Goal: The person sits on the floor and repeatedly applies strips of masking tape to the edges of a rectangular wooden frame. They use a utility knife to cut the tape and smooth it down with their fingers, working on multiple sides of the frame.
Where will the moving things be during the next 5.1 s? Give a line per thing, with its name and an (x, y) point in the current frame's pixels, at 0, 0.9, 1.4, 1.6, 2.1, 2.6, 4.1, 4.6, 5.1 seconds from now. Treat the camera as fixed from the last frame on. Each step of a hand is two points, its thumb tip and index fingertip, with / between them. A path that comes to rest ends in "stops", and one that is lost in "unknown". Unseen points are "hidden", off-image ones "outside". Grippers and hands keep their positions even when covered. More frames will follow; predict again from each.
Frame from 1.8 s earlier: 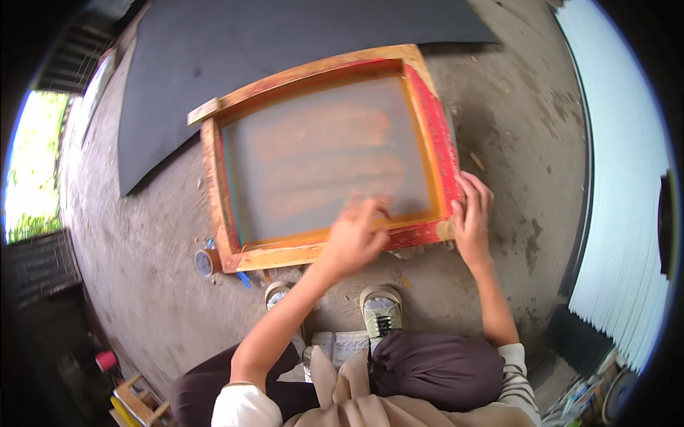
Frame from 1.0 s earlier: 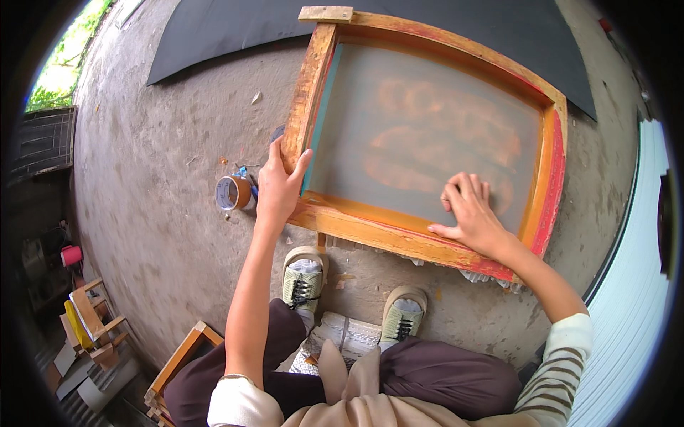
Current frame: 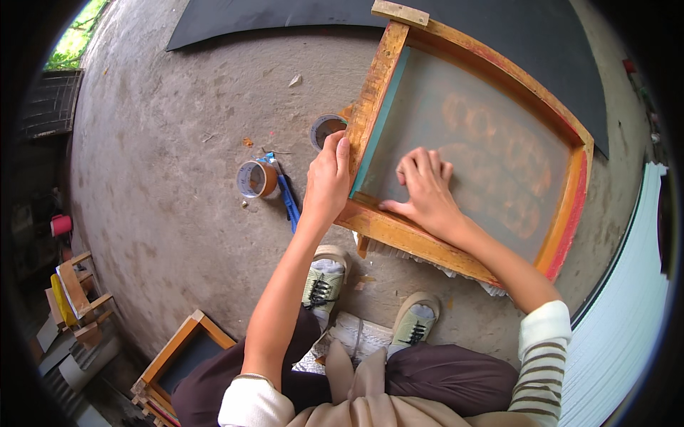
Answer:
wooden screen-printing frame: (470, 153) (479, 158) (486, 164) (485, 162) (489, 164) (486, 174) (477, 147) (474, 150) (472, 148)
small black scraper tool: hidden hidden hidden hidden hidden hidden (440, 214) (378, 202) (402, 215)
left hand: (344, 138)/(344, 134) (345, 132)/(347, 145) (346, 126)/(346, 144) (346, 123)/(344, 139) (347, 123)/(352, 133) (276, 198)/(283, 191) (351, 129)/(344, 128) (343, 137)/(352, 147) (360, 145)/(353, 165)
right hand: (387, 206)/(404, 180) (403, 223)/(411, 228) (379, 204)/(385, 211) (451, 222)/(448, 233) (489, 241)/(490, 246) (352, 193)/(360, 177) (445, 214)/(444, 207) (390, 202)/(390, 200) (420, 225)/(405, 216)

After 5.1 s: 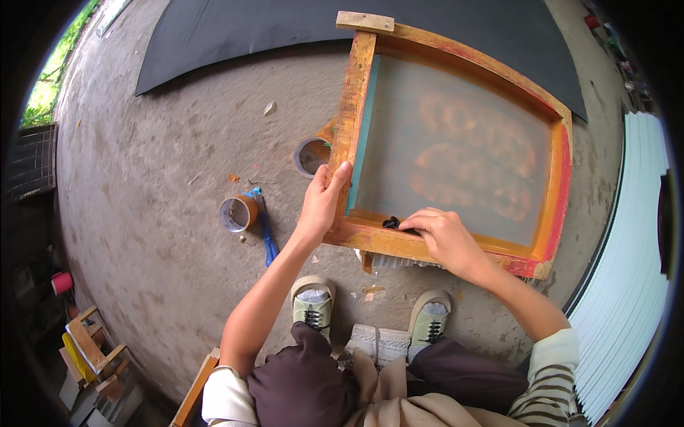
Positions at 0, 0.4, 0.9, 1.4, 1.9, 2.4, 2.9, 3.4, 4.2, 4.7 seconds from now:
wooden screen-printing frame: (456, 146) (460, 152) (474, 159) (477, 162) (485, 173) (485, 172) (483, 172) (474, 160) (483, 179) (487, 185)
small black scraper tool: (400, 225) (359, 215) (354, 210) (478, 234) (488, 241) (514, 243) (516, 239) (371, 199) (320, 208) (313, 224)
left hand: (347, 163)/(343, 183) (344, 164)/(344, 181) (336, 158)/(337, 172) (330, 160)/(334, 168) (319, 159)/(317, 163) (326, 157)/(330, 162) (339, 155)/(342, 173) (346, 155)/(345, 169) (279, 191)/(278, 188) (372, 180)/(341, 165)
right hand: (419, 231)/(403, 226) (381, 232)/(378, 226) (362, 229)/(376, 228) (477, 243)/(484, 249) (502, 246)/(505, 250) (510, 246)/(514, 254) (516, 243)/(517, 255) (352, 218)/(361, 221) (317, 234)/(322, 227) (400, 234)/(392, 222)

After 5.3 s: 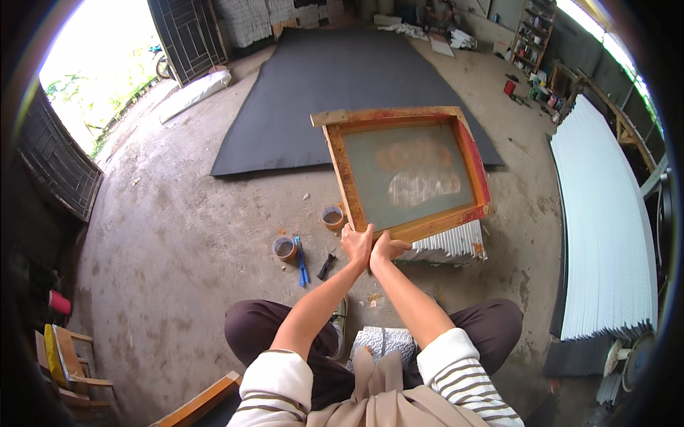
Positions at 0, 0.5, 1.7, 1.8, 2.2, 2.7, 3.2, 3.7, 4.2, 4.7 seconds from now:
wooden screen-printing frame: (406, 173) (443, 87) (409, 196) (408, 191) (405, 186) (407, 189) (416, 190) stops
brown tape roll: (285, 249) (285, 249) (285, 249) (285, 249) (286, 246) (293, 247) (342, 185) (440, 157) (440, 183) (423, 215)
left hand: (370, 224)/(357, 225) (374, 140)/(334, 131) (356, 215)/(346, 201) (344, 216)/(335, 204) (292, 253)/(288, 242) (296, 257)/(297, 255) (340, 208)/(346, 201) (412, 199)/(428, 169) (425, 207)/(431, 192) (419, 205)/(414, 201)
right hand: (386, 226)/(402, 239) (473, 162)/(493, 158) (454, 214)/(463, 194) (443, 198)/(446, 179) (347, 220)/(346, 212) (368, 224)/(363, 224) (374, 184)/(371, 167) (466, 157)/(465, 147) (464, 176)/(462, 170) (445, 182)/(444, 184)

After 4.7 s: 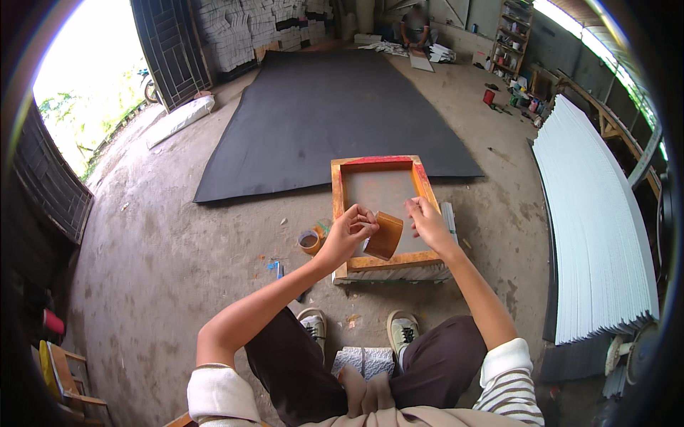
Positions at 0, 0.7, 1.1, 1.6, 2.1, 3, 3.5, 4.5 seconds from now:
brown tape roll: (382, 236) (370, 211) (376, 207) (372, 220) (365, 237) (309, 247) (311, 248) (289, 266)
left hand: (376, 227)/(371, 223) (356, 217)/(357, 198) (360, 218)/(361, 207) (363, 219)/(361, 217) (367, 225)/(362, 223) (323, 245)/(309, 244) (307, 232)/(300, 244) (297, 255)/(286, 266)
right hand: (403, 202)/(405, 204) (390, 203)/(400, 190) (392, 204)/(404, 188) (393, 210)/(396, 204) (371, 220)/(376, 216) (428, 210)/(430, 212) (447, 221)/(446, 224) (440, 263)/(454, 248)

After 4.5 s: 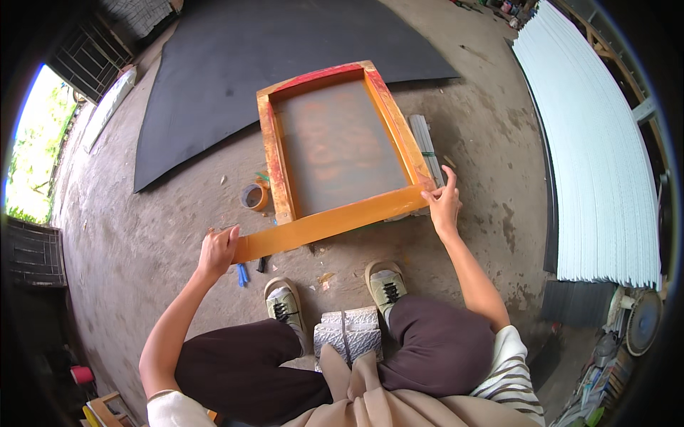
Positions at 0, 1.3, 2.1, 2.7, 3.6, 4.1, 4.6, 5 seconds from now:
brown tape roll: (228, 249) (241, 240) (266, 217) (271, 222) (264, 226) (264, 226) (285, 208) (263, 224)
blue utility knife: (243, 274) (243, 274) (243, 274) (243, 274) (248, 250) (271, 218) (319, 207) (315, 250)
left hand: (236, 228)/(230, 242) (255, 224)/(251, 232) (285, 208)/(275, 202) (293, 205)/(284, 192) (252, 249)/(241, 251) (265, 208)/(263, 215) (296, 210)/(294, 201) (293, 218)/(290, 200)
right hand: (421, 195)/(437, 174) (426, 189)/(443, 177) (419, 179)/(430, 171) (393, 164)/(393, 145) (277, 216)/(272, 191) (283, 200)/(282, 196) (309, 196)/(310, 201) (303, 229)/(315, 226)

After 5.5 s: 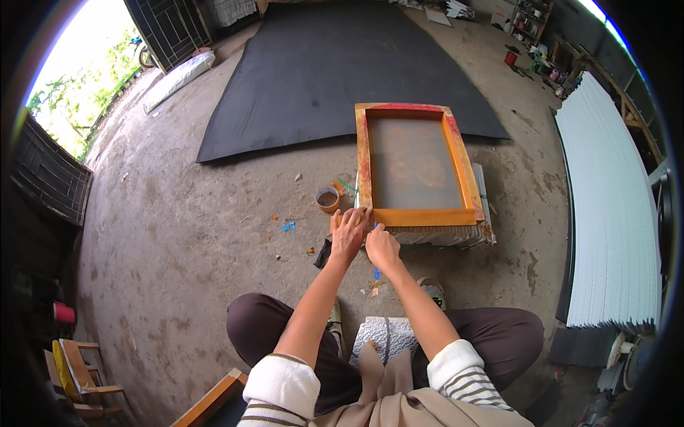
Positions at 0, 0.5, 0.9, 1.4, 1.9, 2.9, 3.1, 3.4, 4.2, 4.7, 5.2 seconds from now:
brown tape roll: (339, 223) (338, 224) (347, 218) (331, 220) (331, 207) (283, 245) (284, 244) (289, 238) stops
blue utility knife: (376, 254) (376, 245) (384, 270) (377, 232) (382, 224) (315, 252) (314, 247) stops
left hand: (366, 227)/(369, 209) (365, 227)/(370, 209) (364, 222)/(364, 203) (341, 206)/(332, 214) (334, 204)/(320, 201) (295, 256)/(290, 251) (292, 252)/(287, 247) (299, 221)/(297, 212) (366, 199)/(346, 186) (362, 211)/(345, 195) (370, 225)/(371, 217)
right hand: (371, 233)/(378, 233) (371, 221)/(374, 230) (378, 252)/(383, 258) (361, 231)/(380, 229) (364, 232)/(384, 223) (311, 251)/(315, 241) (310, 248)/(313, 237) (346, 211)/(345, 203) (462, 194)/(469, 193) (464, 208)/(473, 201) (468, 226)/(470, 223)

